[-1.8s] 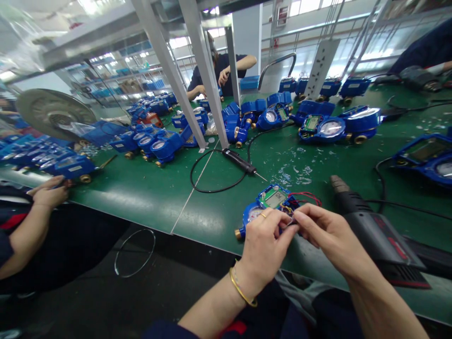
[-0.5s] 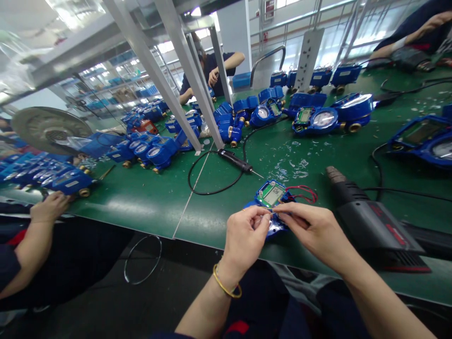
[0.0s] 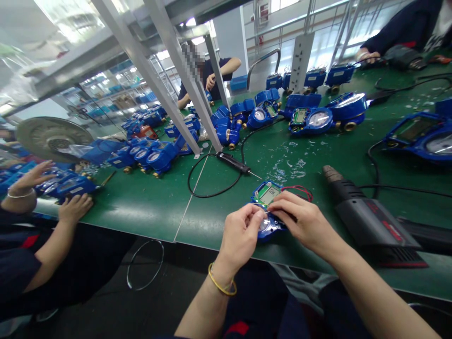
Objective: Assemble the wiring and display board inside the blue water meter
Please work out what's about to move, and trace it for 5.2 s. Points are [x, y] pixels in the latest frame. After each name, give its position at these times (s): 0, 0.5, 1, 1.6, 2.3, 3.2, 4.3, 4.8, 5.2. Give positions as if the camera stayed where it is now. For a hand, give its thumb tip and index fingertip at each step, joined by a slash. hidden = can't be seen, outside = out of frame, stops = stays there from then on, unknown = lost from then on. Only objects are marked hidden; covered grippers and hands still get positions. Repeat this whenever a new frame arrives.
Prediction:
left hand: [263, 213]/[266, 221] [267, 211]/[267, 217] [265, 210]/[264, 219] [271, 212]/[272, 214] [256, 204]/[258, 211] [273, 218]/[271, 225] [272, 219]/[273, 223] stops
right hand: [275, 209]/[268, 213] [275, 210]/[271, 216] [275, 214]/[272, 218] [277, 210]/[271, 213] [275, 210]/[273, 213] [276, 218]/[274, 224] [280, 216]/[278, 227] [281, 216]/[277, 223] [281, 216]/[276, 223]

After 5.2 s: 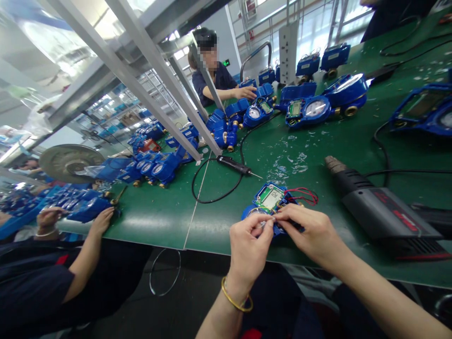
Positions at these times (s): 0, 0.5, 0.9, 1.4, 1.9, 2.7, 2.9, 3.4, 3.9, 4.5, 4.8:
thin meter wires: [273, 218] [276, 215] [277, 214] [275, 211] [272, 210] [273, 212] [271, 210] [285, 210] [293, 218] [270, 213] [271, 214]
left hand: [274, 222]/[276, 223] [277, 220]/[278, 225] [276, 219]/[279, 224] [273, 217]/[276, 220] [265, 211]/[270, 218] [271, 213]/[273, 218] [268, 211]/[270, 217] [259, 212]/[258, 208] [290, 218]/[288, 219] [273, 217]/[278, 227] [277, 224]/[276, 227]
right hand: [281, 217]/[276, 224] [284, 217]/[278, 222] [283, 218]/[275, 220] [279, 214]/[275, 216] [278, 208]/[277, 217] [277, 213]/[279, 221] [278, 212]/[276, 214] [293, 205]/[291, 202] [292, 217]/[292, 215] [282, 216]/[272, 216] [279, 216]/[277, 221]

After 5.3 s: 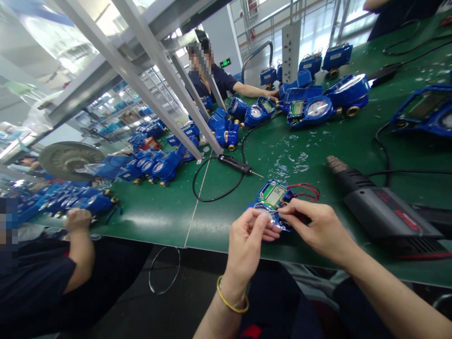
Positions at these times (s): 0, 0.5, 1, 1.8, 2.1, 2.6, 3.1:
thin meter wires: [272, 212] [272, 211] [277, 210] [283, 208] [283, 206] stops
left hand: [268, 212]/[270, 222] [273, 217]/[275, 222] [274, 214]/[276, 218] [276, 213]/[278, 217] [276, 210]/[276, 208] [282, 207]/[285, 211] [280, 207]/[283, 211]
right hand: [283, 214]/[282, 219] [280, 211]/[276, 214] [284, 210]/[278, 212] [292, 207]/[289, 205] [292, 206]/[291, 214] [288, 202]/[289, 214] [290, 202]/[290, 215]

